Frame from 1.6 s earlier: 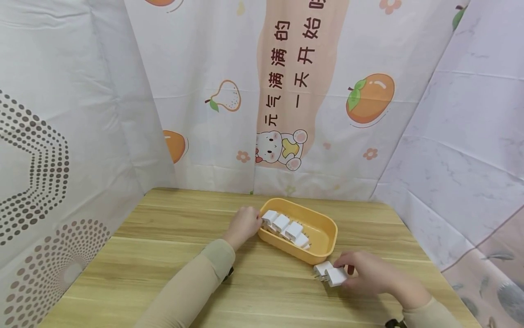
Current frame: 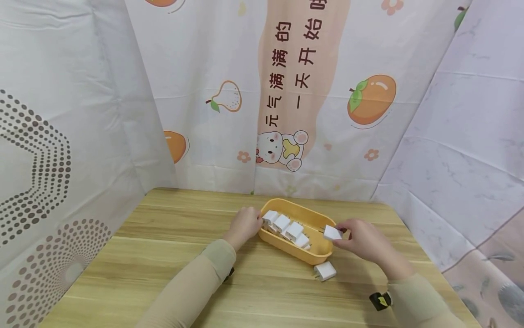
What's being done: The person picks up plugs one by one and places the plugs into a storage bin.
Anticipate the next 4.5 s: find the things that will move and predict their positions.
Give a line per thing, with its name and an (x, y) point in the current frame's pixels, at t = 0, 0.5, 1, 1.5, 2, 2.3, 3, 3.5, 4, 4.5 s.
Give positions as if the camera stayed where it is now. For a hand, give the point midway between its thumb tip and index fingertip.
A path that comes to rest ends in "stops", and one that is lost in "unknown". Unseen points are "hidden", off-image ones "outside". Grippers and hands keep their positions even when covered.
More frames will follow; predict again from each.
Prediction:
white charger plug: (332, 233) (325, 227) (325, 228) (321, 230) (319, 235) (317, 240) stops
right hand: (340, 240) (334, 236) (335, 236) (334, 239) (329, 242) (333, 241) (330, 239) (332, 236) (340, 238) (349, 244)

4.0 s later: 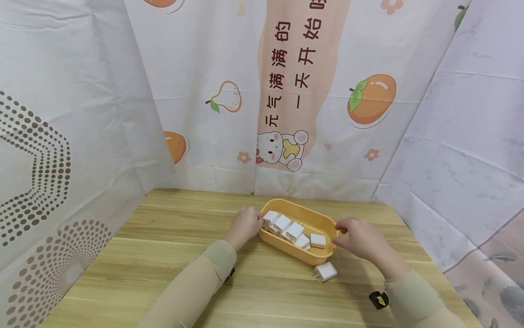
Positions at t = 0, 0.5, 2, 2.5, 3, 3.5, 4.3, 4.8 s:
right hand: (340, 238) (350, 244) (339, 277) (335, 280) (337, 282) (340, 282) (343, 279) (348, 275)

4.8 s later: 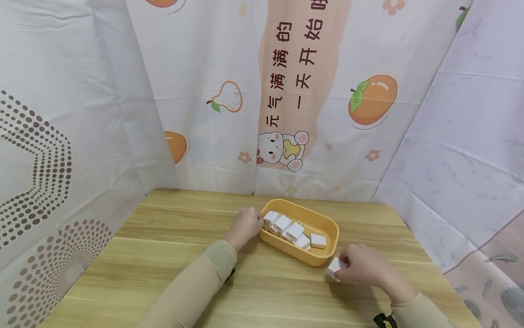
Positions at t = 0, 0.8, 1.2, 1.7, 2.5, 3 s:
white charger plug: (335, 268) (338, 256) (333, 243) (326, 233) (323, 228) (321, 231)
right hand: (348, 276) (353, 266) (345, 251) (339, 240) (335, 235) (331, 239)

